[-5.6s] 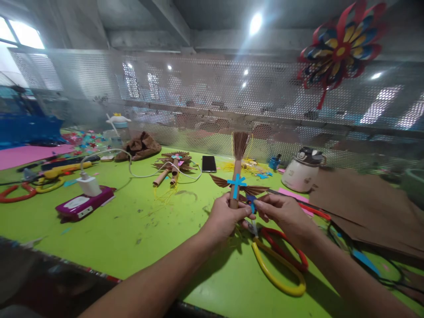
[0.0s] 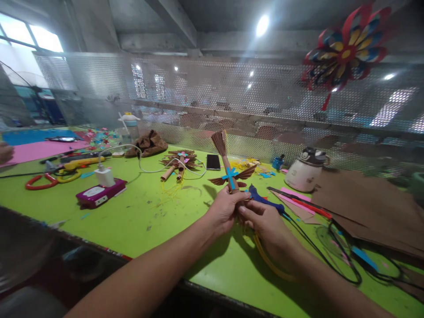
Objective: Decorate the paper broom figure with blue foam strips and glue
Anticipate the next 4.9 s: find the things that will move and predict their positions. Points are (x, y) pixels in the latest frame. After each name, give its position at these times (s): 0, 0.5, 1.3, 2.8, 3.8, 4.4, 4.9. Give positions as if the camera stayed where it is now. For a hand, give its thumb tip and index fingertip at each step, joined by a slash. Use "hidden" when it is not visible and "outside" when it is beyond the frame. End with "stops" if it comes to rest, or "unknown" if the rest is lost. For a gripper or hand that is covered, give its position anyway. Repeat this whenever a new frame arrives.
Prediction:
brown paper broom figure with wings and blue star: (230, 174) (230, 175) (238, 167) (249, 173) (248, 173) (244, 177) (244, 178)
small blue foam strip: hidden hidden (239, 184) (240, 190) (241, 162) (238, 172) (238, 172)
left hand: (250, 196)/(242, 186) (253, 196)/(245, 192) (243, 184)/(243, 187) (241, 190)/(237, 192) (239, 159)/(238, 164) (238, 168)/(235, 173) (235, 169)/(234, 175)
right hand: (239, 208)/(237, 211) (240, 208)/(242, 216) (246, 204)/(241, 202) (249, 198)/(244, 200) (246, 198)/(243, 202) (244, 202)/(239, 205) (243, 204)/(239, 207)

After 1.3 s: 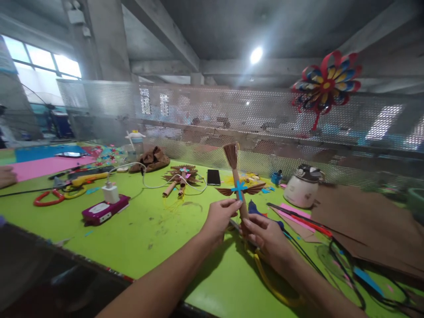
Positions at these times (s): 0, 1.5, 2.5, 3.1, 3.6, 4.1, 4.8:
brown paper broom figure with wings and blue star: (238, 185) (248, 191) (248, 191) (244, 195) stops
small blue foam strip: (239, 201) (241, 208) (240, 181) (238, 190) (238, 191) hidden hidden
left hand: (243, 202)/(243, 204) (241, 208)/(238, 209) (239, 179)/(238, 183) (238, 186)/(235, 191) (235, 188)/(235, 193) (238, 190)/(236, 195) (237, 190)/(237, 196)

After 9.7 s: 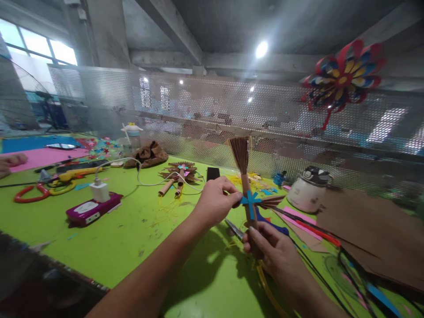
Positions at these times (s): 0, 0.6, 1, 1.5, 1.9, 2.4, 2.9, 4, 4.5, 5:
brown paper broom figure with wings and blue star: (248, 198) (249, 198) (248, 198) (249, 198) (249, 198) (249, 198) (270, 184) (259, 190) (267, 194) (262, 191)
left hand: (240, 195)/(242, 203) (240, 193)/(240, 202) (240, 195)/(240, 200) (240, 193)/(242, 202) (240, 193)/(243, 202) (237, 184)/(235, 189) (256, 204)/(257, 202) (269, 216)/(264, 217) (276, 225)/(273, 225) (262, 208)/(271, 220)
right hand: (250, 230)/(244, 230) (250, 229)/(244, 229) (250, 230)/(245, 231) (250, 229)/(244, 230) (250, 228)/(244, 230) (252, 228)/(247, 231) (268, 216)/(259, 216) (297, 216)/(288, 209) (283, 221)/(282, 197) (307, 219)/(308, 208)

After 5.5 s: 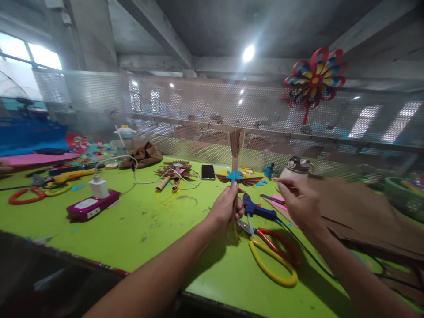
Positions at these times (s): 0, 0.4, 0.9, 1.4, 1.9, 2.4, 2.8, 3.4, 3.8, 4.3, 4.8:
brown paper broom figure with wings and blue star: (235, 175) (235, 175) (252, 182) (251, 182) (241, 179) (238, 178) (225, 174) (233, 175) (233, 175) (231, 174) (229, 173)
left hand: (238, 183)/(242, 193) (237, 182)/(242, 193) (252, 194)/(250, 204) (253, 192)/(253, 202) (242, 188)/(247, 198) (240, 188)/(243, 197) (228, 182)/(233, 189) (233, 183)/(239, 190) (227, 180)/(240, 190) (234, 183)/(238, 190) (233, 184)/(235, 190)
right hand: (280, 185)/(278, 182) (280, 176)/(279, 174) (260, 184)/(259, 179) (264, 183)/(261, 180) (270, 188)/(266, 183) (249, 203)/(244, 190) (267, 187)/(268, 191) (248, 197)/(247, 202) (256, 189)/(262, 204) (254, 201)/(258, 213) (258, 200)/(257, 206)

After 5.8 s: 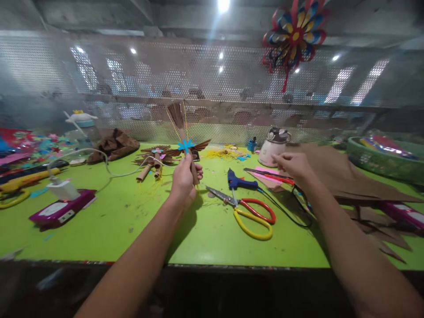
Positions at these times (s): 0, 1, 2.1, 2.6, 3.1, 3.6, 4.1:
brown paper broom figure with wings and blue star: (186, 145) (197, 135) (220, 145) (215, 144) (211, 145) (218, 148) (220, 150)
left hand: (190, 153)/(196, 159) (204, 149)/(209, 154) (223, 160)/(228, 163) (215, 159)/(221, 161) (213, 159)/(221, 163) (218, 165)/(232, 163) (219, 167)/(230, 167)
right hand: (272, 156)/(276, 165) (212, 201)/(207, 192) (227, 201)/(215, 179) (222, 192)/(225, 208) (220, 236)/(223, 249) (225, 180)/(214, 174) (225, 181)/(221, 188)

